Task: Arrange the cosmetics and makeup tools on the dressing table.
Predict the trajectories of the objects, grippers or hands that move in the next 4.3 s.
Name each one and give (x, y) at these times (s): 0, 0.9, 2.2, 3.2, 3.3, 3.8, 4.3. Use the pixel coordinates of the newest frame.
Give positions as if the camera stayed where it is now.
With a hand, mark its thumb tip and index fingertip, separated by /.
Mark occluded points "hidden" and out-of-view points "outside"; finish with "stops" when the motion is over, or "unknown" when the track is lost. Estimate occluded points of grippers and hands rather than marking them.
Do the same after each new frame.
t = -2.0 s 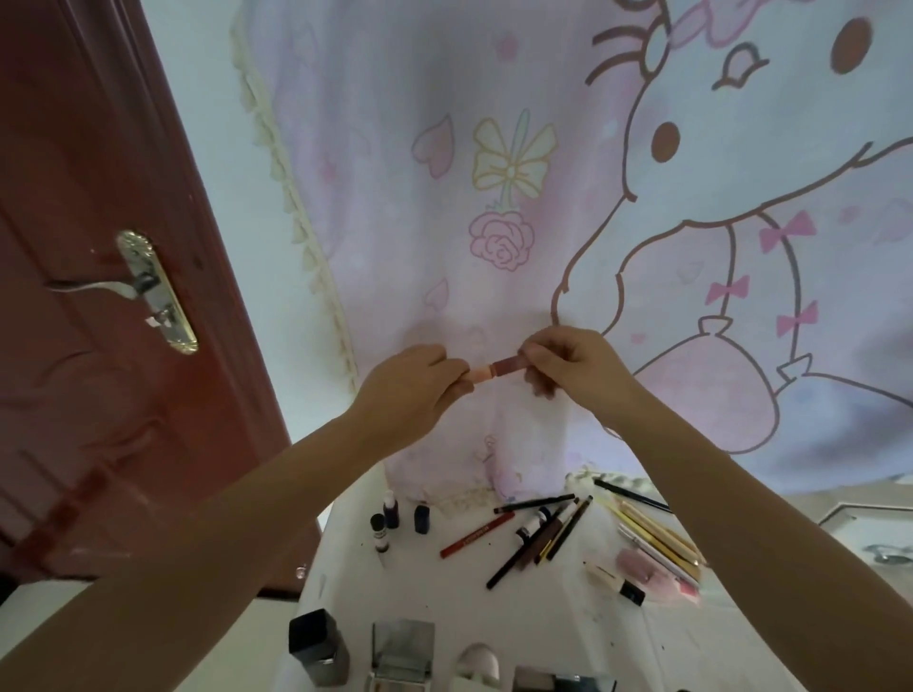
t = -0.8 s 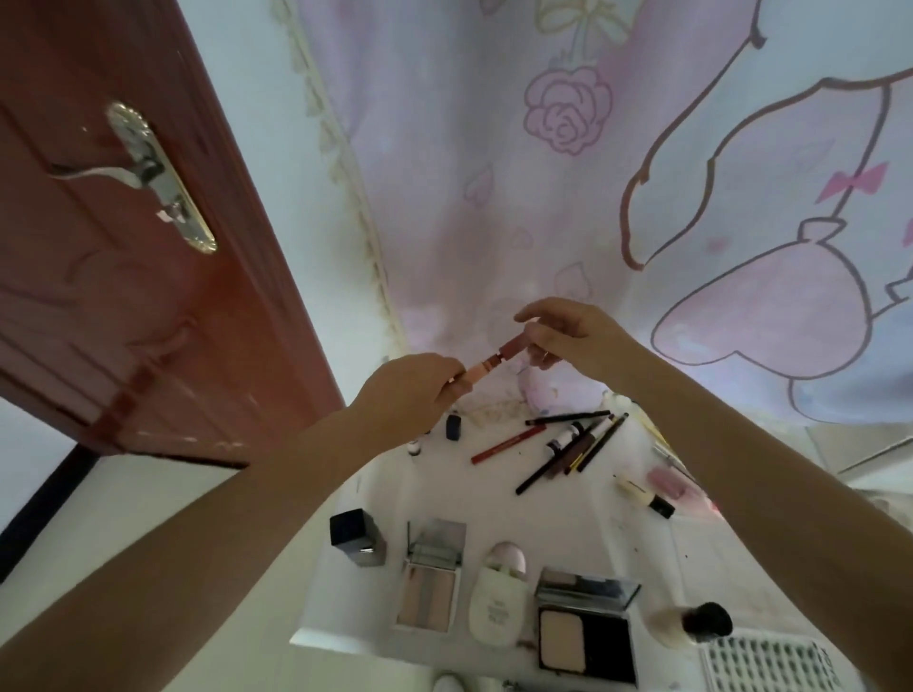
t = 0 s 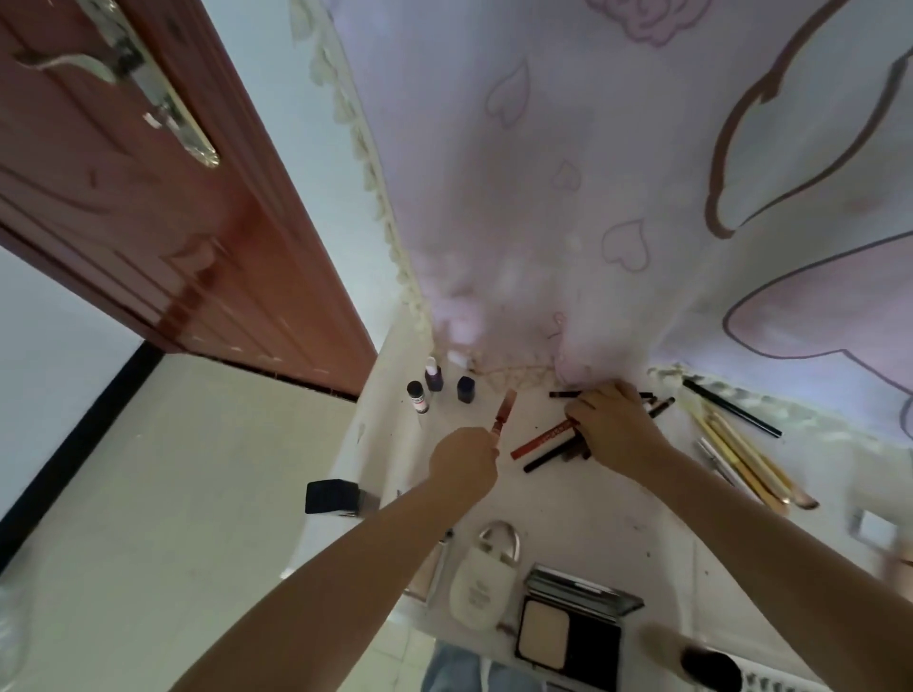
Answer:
peach lip gloss tube with mauve end: (498, 425) (522, 444) stops
red lip pencil: (544, 438) (547, 424) (519, 411) (509, 395) (509, 405) (505, 428) hidden
small pale labelled bottle with black cap: (590, 420) (590, 420) (590, 420) (590, 420) (590, 420) (579, 418) (609, 418)
left hand: (492, 436)/(478, 441) (536, 419)/(507, 407) (498, 410)/(475, 416) (493, 406)/(486, 409) (499, 414)/(490, 418) (501, 431)/(486, 436) (600, 424)/(566, 418)
right hand: (598, 473)/(585, 441) (565, 424)/(569, 431) (552, 398)/(538, 391) (629, 408)/(615, 402) (627, 430)/(615, 425) (604, 422)/(586, 403) (628, 397)/(626, 407)

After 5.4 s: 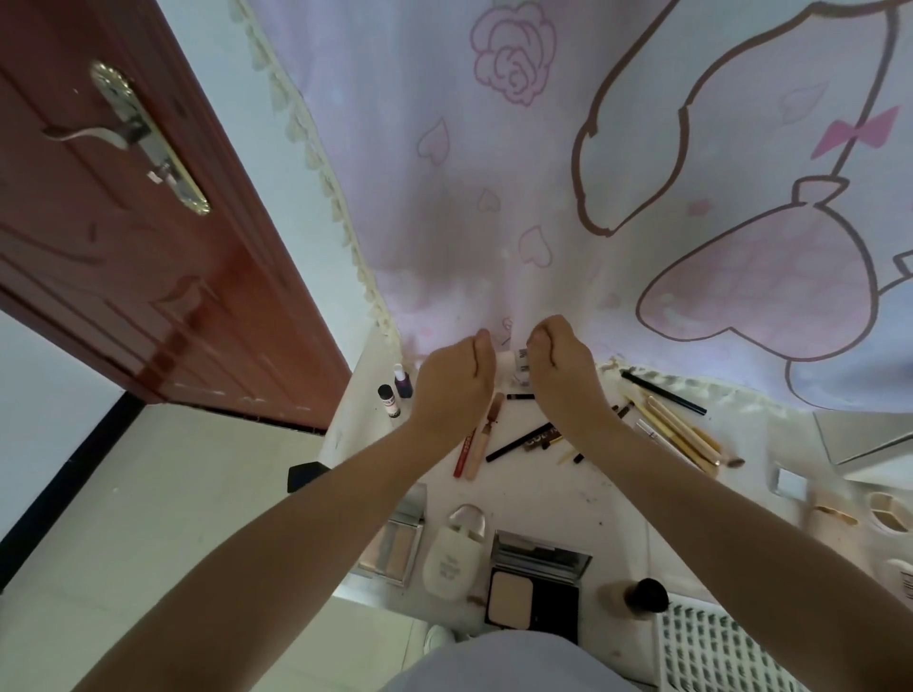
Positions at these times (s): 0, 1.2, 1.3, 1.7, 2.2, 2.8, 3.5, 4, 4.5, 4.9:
small pale labelled bottle with black cap: (512, 368) (477, 381) (475, 380) (474, 387) (464, 375) (466, 382) (462, 413) (427, 382) (421, 406) (426, 398)
left hand: (480, 330)/(487, 364) (471, 385)/(463, 391) (470, 385)/(468, 384) (468, 394)/(466, 390) (458, 383)/(463, 375) (461, 384)/(456, 384) (454, 426)/(447, 430) (433, 399)/(429, 399) (423, 411)/(422, 416) (425, 414)/(427, 428)
right hand: (535, 323)/(527, 344) (496, 356)/(482, 335) (492, 354)/(490, 375) (483, 361)/(497, 385) (489, 366)/(466, 347) (479, 353)/(485, 375) (487, 407)/(461, 385) (500, 419)/(499, 384) (532, 427)/(516, 411) (541, 435)/(548, 438)

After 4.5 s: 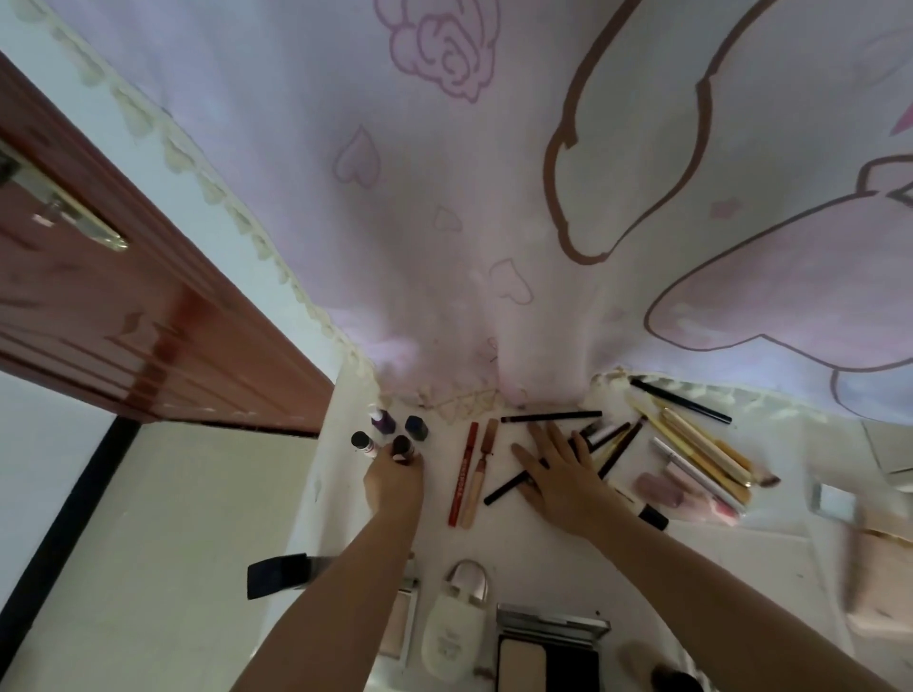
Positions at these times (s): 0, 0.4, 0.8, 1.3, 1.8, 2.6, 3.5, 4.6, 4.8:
slim brown tube with white cap: hidden hidden (574, 453) (575, 453) (566, 438) (498, 486) (468, 469) stops
left hand: (407, 451)/(407, 454) (410, 454)/(413, 471) (463, 470)/(452, 470) (560, 475)/(540, 453) (543, 423)/(510, 435) (475, 451)/(447, 465) (450, 443)/(426, 448) (451, 431)/(427, 431) (450, 435)/(427, 435)
right hand: (530, 478)/(513, 436) (543, 468)/(551, 467) (608, 439)/(590, 420) (597, 424)/(584, 427) (588, 336)/(620, 400) (535, 425)/(512, 403) (521, 413)/(500, 410) (513, 431)/(484, 392) (517, 413)/(505, 422)

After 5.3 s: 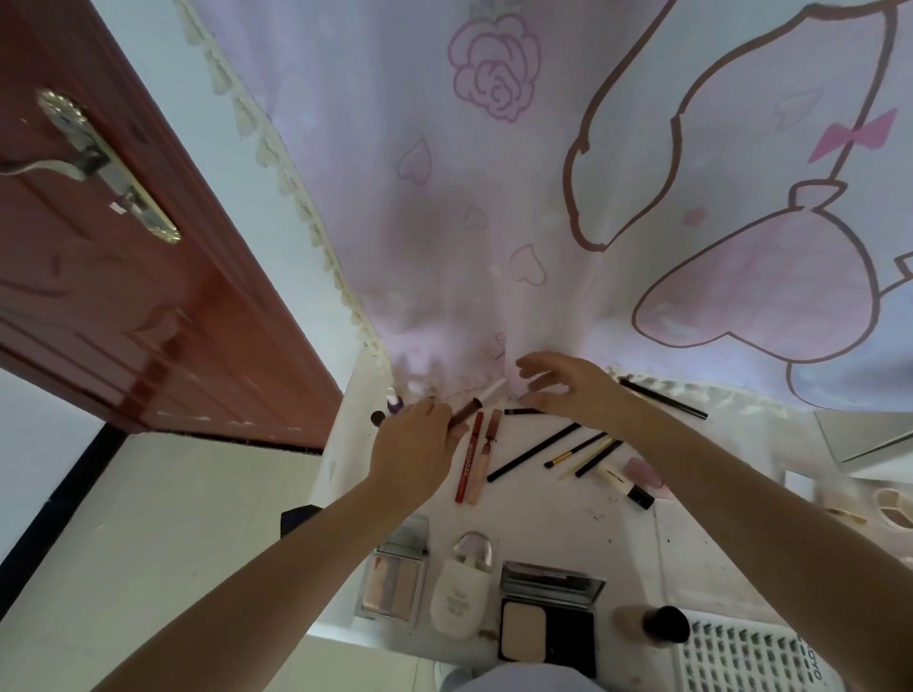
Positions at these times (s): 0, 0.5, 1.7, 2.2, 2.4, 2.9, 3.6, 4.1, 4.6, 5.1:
slim brown tube with white cap: (471, 408) (449, 431) (454, 444) stops
slim black eyeliner pen: (526, 411) (526, 411) (540, 412) (442, 406) (501, 408) (501, 408) (508, 423) (491, 423) (506, 424) (517, 436)
long black eyebrow pencil: (535, 451) (535, 451) (535, 451) (535, 451) (535, 451) (535, 451) (535, 451) (535, 451) (535, 451) (561, 441)
left hand: (466, 413)/(444, 421) (438, 445)/(435, 446) (509, 407)/(495, 417) (397, 412)/(384, 421) (450, 412)/(439, 417) (451, 413)/(438, 423) (465, 438)/(458, 444) (450, 450)/(450, 450) (488, 464)/(478, 463) (488, 466)/(481, 457)
right hand: (520, 397)/(510, 358) (567, 428)/(563, 426) (563, 406)/(567, 417) (626, 370)/(622, 378) (547, 385)/(535, 381) (559, 385)/(545, 382) (529, 408)/(517, 404) (562, 436)/(546, 422) (595, 419)/(576, 413) (606, 432)/(589, 424)

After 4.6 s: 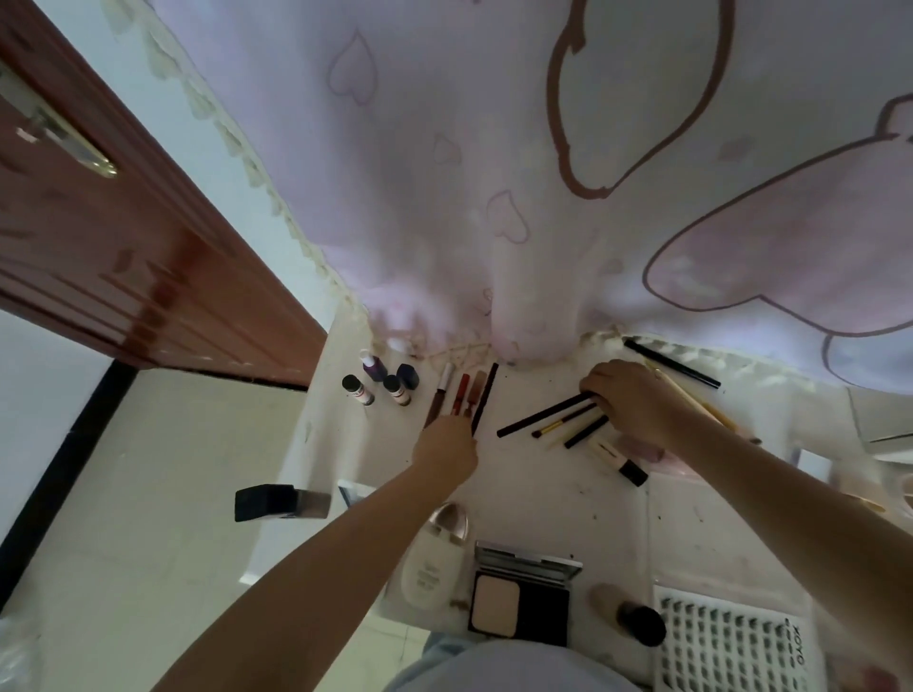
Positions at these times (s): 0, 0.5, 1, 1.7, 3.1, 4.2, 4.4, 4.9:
slim black eyeliner pen: (484, 399) (486, 415) (473, 423) stops
long black eyebrow pencil: (549, 411) (550, 415) (533, 406) (467, 373) (488, 423) (488, 455) stops
beige concealer tube with black cap: (621, 462) (621, 462) (621, 462) (621, 462) (621, 462) (563, 413) (543, 404) (478, 387)
left hand: (469, 432)/(461, 429) (468, 436)/(463, 424) (505, 400)/(470, 395) (458, 365)/(422, 381) (479, 433)/(468, 424) (550, 403)/(550, 401) (520, 389)/(522, 415) (465, 382)/(469, 396)
right hand: (591, 388)/(571, 379) (600, 405)/(582, 394) (549, 399)/(573, 390) (612, 370)/(617, 375) (623, 405)/(618, 404) (592, 372)/(589, 391) (574, 354)/(564, 367) (505, 377)/(498, 381)

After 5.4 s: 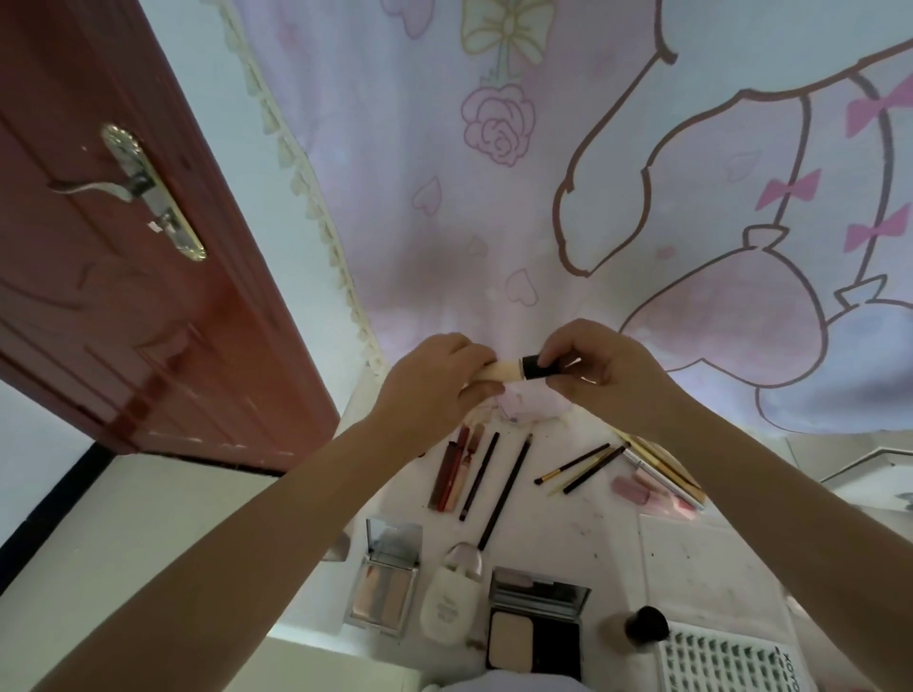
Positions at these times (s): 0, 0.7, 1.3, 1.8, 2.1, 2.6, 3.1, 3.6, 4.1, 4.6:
beige concealer tube with black cap: (509, 370) (517, 371) (516, 402) (503, 405) (475, 412) (364, 452) (380, 468) (377, 459) stops
left hand: (502, 379)/(489, 362) (500, 397)/(485, 379) (498, 432)/(484, 413) (498, 413)/(484, 402) (469, 410)/(464, 405) (367, 470)/(372, 460) (377, 480)/(376, 475) (357, 449)/(366, 422) (548, 475)/(543, 431) (538, 521)/(527, 471)
right hand: (543, 376)/(539, 359) (542, 358)/(539, 366) (533, 399)/(525, 366) (523, 394)/(516, 396) (503, 410)/(496, 372) (505, 491)/(500, 458) (491, 512)/(487, 469) (540, 478)/(534, 452) (651, 499)/(634, 468) (646, 485)/(641, 466)

